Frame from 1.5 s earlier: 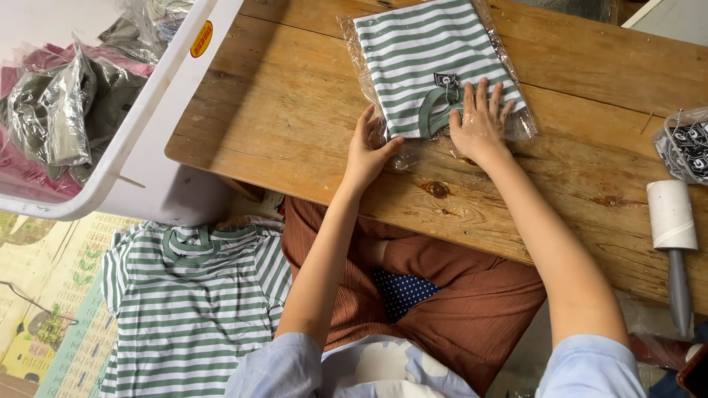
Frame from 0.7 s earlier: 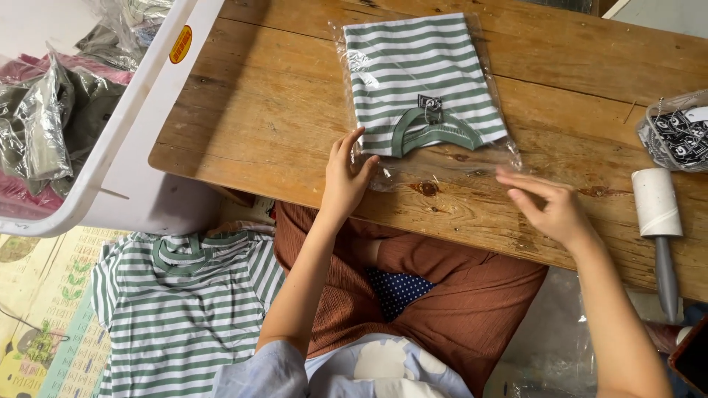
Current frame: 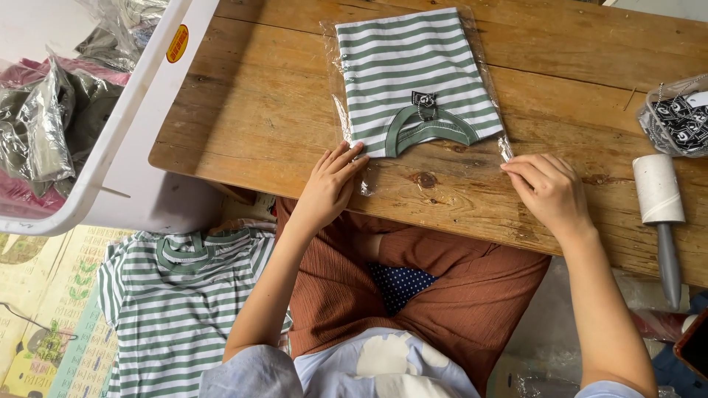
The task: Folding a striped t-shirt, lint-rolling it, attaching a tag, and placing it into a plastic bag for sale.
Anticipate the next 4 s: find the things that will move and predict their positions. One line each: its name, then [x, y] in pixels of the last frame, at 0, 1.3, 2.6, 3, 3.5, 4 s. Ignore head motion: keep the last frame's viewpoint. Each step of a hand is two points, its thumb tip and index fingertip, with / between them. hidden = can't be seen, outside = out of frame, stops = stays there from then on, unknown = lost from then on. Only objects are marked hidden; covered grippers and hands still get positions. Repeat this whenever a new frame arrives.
green striped t-shirt in clear plastic bag: [417, 86] [469, 136] [431, 173] [433, 173] [434, 173] [439, 173]
left hand: [353, 178]/[366, 157] [342, 1]/[345, 5] [371, 67]/[370, 68] [375, 66]/[372, 66] [377, 67]/[373, 66] [371, 62]/[368, 63]
right hand: [514, 168]/[507, 166] [689, 24]/[655, 19] [519, 80]/[518, 69] [511, 87]/[511, 84] [519, 84]/[521, 87] [534, 77]/[534, 84]

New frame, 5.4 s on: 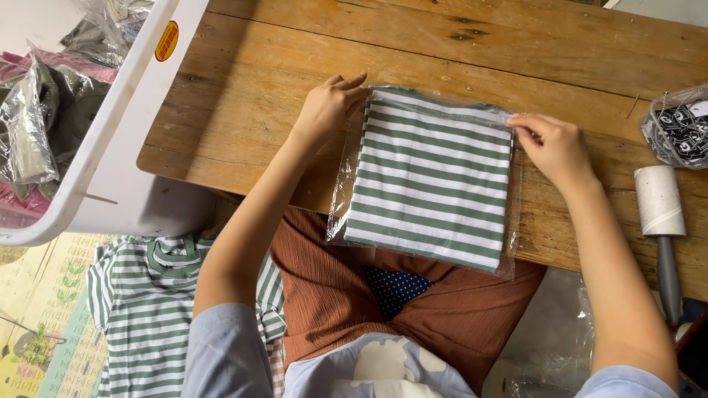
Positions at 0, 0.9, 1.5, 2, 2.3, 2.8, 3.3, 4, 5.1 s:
green striped t-shirt in clear plastic bag: [431, 179] [431, 181] [434, 180] [496, 147] [454, 170] [445, 164] stops
left hand: [366, 97]/[368, 89] [371, 116]/[361, 83] [386, 96]/[375, 74] [636, 99]/[647, 59] [464, 131]/[454, 93] [439, 137]/[411, 90] [442, 133]/[417, 86] unknown
right hand: [519, 127]/[512, 121] [501, 144]/[507, 127] [401, 117]/[438, 85] [613, 81]/[603, 69] [537, 118]/[564, 103] [466, 114]/[493, 86] [469, 116]/[497, 86] [472, 117]/[498, 88] [504, 112]/[512, 89]

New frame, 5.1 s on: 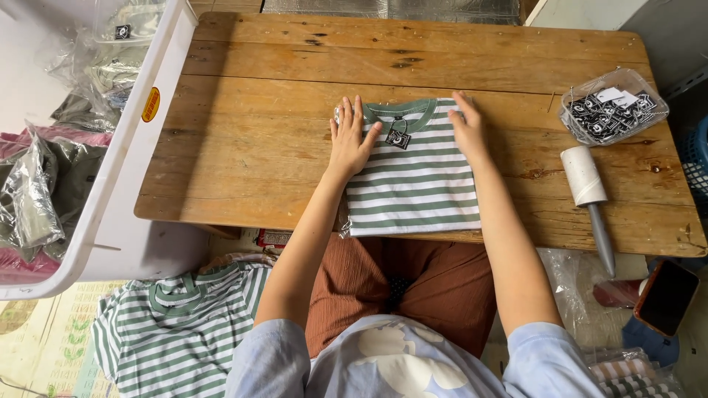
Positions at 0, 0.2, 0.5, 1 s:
green striped t-shirt in clear plastic bag: [409, 167] [411, 170] [406, 159] [506, 220]
left hand: [382, 126]/[359, 96] [366, 121]/[345, 92] [366, 151]/[338, 152] [441, 214]/[425, 211]
right hand: [449, 113]/[452, 93] [494, 113]/[500, 95] [460, 157]/[477, 155] [537, 252]/[548, 244]

